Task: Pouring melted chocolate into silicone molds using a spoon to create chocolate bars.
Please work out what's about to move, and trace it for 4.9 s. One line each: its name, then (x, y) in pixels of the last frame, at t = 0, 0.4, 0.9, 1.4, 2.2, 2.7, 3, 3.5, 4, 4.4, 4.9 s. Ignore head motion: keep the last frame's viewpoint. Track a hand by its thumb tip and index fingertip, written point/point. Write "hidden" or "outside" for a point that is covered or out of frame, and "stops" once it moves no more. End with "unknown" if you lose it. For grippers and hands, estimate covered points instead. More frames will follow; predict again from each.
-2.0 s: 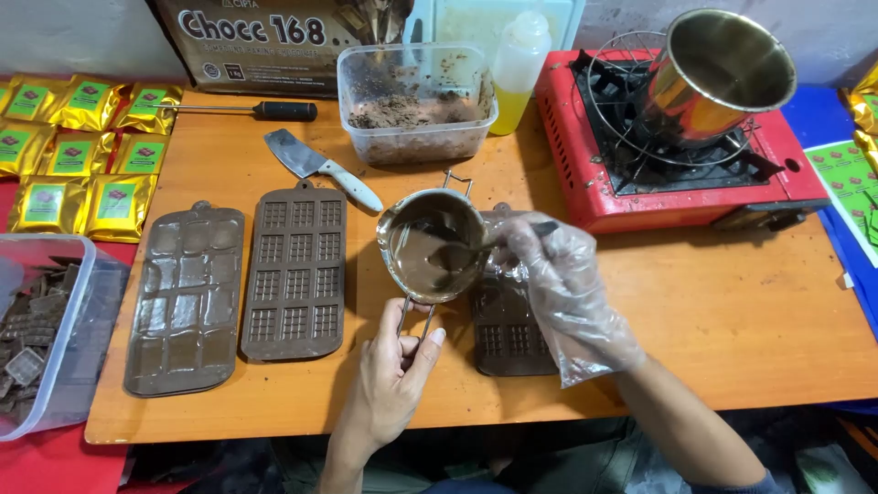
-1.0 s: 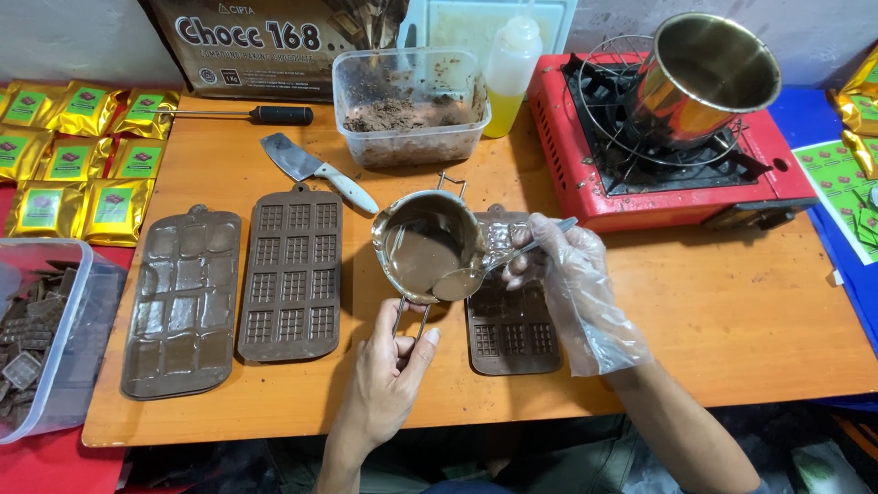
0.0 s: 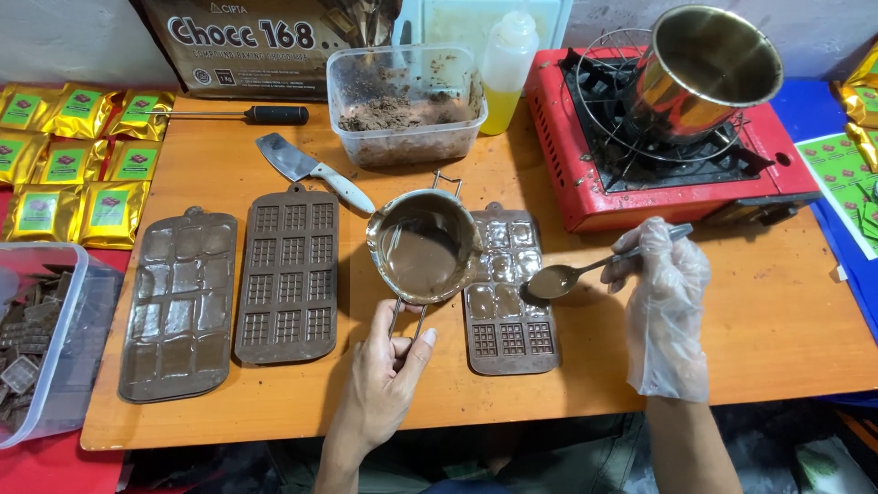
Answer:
metal spoon: (598, 263) (596, 267) (598, 268) (603, 271) (506, 242) (425, 291) stops
brown silicone chocolate mold, partly filled: (506, 291) (506, 291) (506, 291) (506, 291) (506, 291) (506, 291) (506, 291) (504, 284) (504, 268) stops
left hand: (431, 335)/(419, 314) (431, 335)/(419, 316) (431, 334)/(419, 315) (431, 334)/(419, 319) (430, 336)/(416, 308) (404, 323)/(416, 314) (401, 323)/(415, 317) (408, 328)/(413, 316) stops
right hand: (654, 222)/(625, 248) (646, 228)/(616, 255) (648, 227)/(617, 252) (659, 222)/(628, 253) (581, 181)/(545, 210) (456, 336)/(434, 321) (489, 380)/(498, 334) (512, 363)/(509, 358) (526, 330)/(507, 328) (528, 343)/(501, 338) (538, 338)/(507, 338)

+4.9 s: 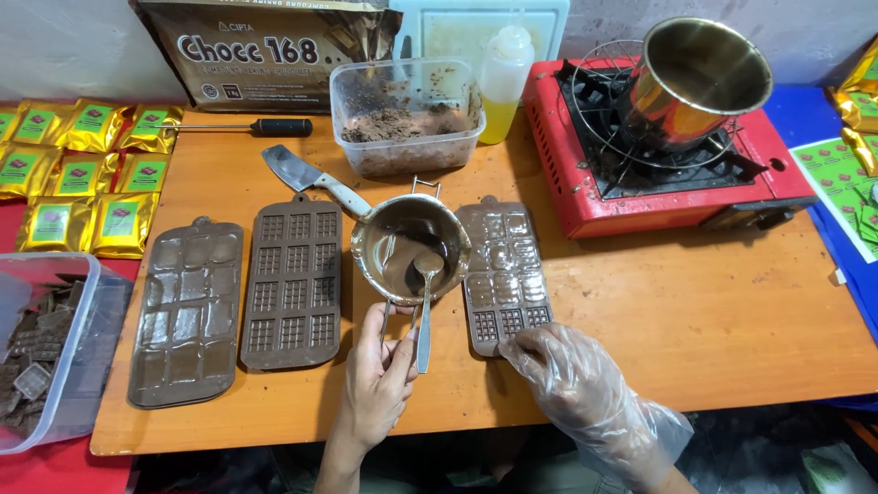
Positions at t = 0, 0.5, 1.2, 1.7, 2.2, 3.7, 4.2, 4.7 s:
metal spoon: (427, 303) (427, 303) (407, 294) (440, 230) (442, 231) (465, 234) stops
left hand: (411, 336)/(416, 319) (411, 335)/(418, 318) (404, 321)/(417, 318) (400, 328)/(409, 308) (384, 325)/(390, 297) unknown
right hand: (538, 343)/(508, 343) (493, 361)/(495, 335) (423, 325)/(400, 318) (465, 219)/(456, 216) (461, 213)/(457, 217) (486, 195)/(473, 205) (477, 203)/(464, 214) (492, 195)/(481, 216)

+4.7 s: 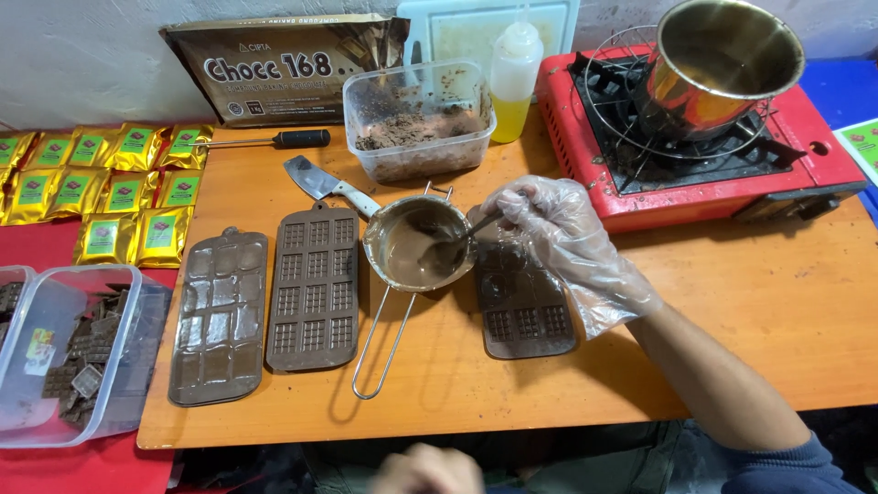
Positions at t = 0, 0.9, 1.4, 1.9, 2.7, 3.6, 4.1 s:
small steel melting pot with wire handle: (420, 244) (415, 244) (419, 251) (427, 256) stops
left hand: (448, 472)/outside (413, 346)/(435, 306) (427, 340)/(443, 316) (436, 346)/(446, 339) (436, 342)/(451, 329) stops
right hand: (497, 196)/(488, 218) (476, 217)/(472, 225) (477, 225)/(465, 231) (481, 216)/(469, 221) (486, 224)/(475, 232) (492, 219)/(480, 236) (497, 195)/(490, 221)

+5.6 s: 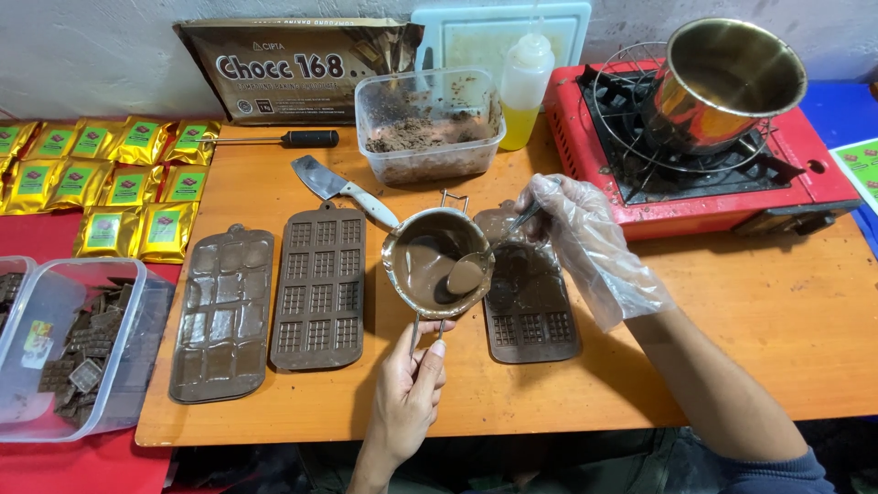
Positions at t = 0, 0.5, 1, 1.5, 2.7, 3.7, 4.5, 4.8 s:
metal spoon: (499, 244) (496, 252) (491, 258) (514, 246) (545, 268) (555, 296) stops
left hand: (441, 344)/(456, 332) (440, 345)/(455, 331) (439, 342)/(455, 330) (444, 349)/(443, 314) (445, 350)/(454, 332) stops
right hand: (535, 177)/(525, 206) (521, 191)/(516, 218) (516, 196)/(508, 225) (550, 178)/(551, 197) (598, 211)/(584, 236) (598, 244)/(585, 267) stops

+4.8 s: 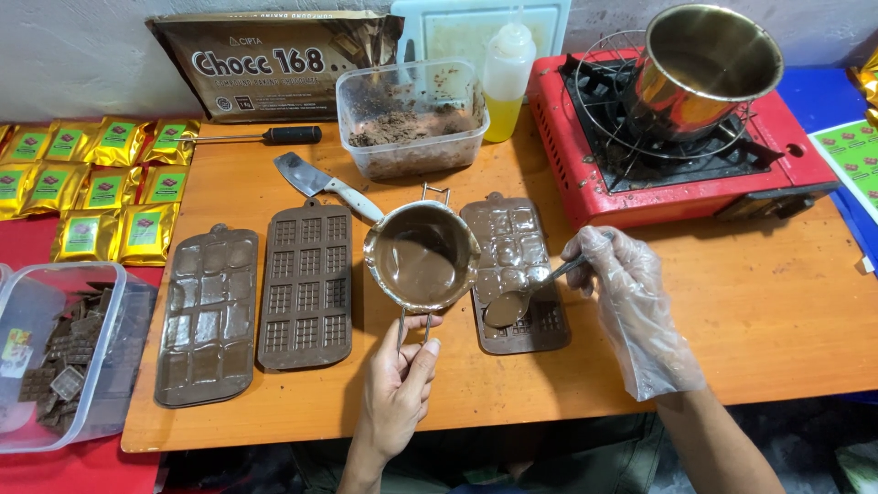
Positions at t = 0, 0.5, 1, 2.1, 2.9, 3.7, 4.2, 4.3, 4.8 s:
metal spoon: (543, 283) (544, 280) (544, 278) (560, 271) (573, 284) (573, 283) (570, 280) (570, 278) (570, 291)
right hand: (585, 230)/(571, 255) (585, 231)/(572, 256) (587, 230)/(571, 254) (616, 218)/(600, 242) (619, 234)/(606, 256) (618, 235)/(598, 259) (622, 240)/(603, 261) (623, 240)/(599, 262) (628, 272)/(602, 296)

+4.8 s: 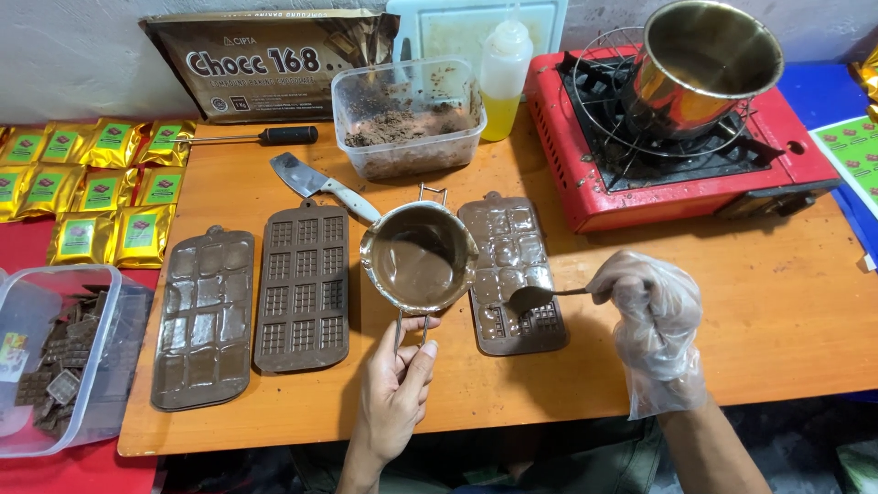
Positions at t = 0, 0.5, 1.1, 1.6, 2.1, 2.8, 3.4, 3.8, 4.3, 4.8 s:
metal spoon: (568, 292) (574, 296) (574, 298) (574, 302) (576, 306) (599, 269) (467, 230) (468, 262) (468, 265) (519, 252)
right hand: (627, 273)/(601, 297) (631, 291)/(602, 301) (631, 298)/(602, 303) (632, 297)/(600, 305) (635, 292)/(603, 310) (679, 221)/(647, 249) (521, 202)/(492, 219) (507, 221)/(490, 244) (511, 207)/(498, 234) (573, 199)/(561, 220)

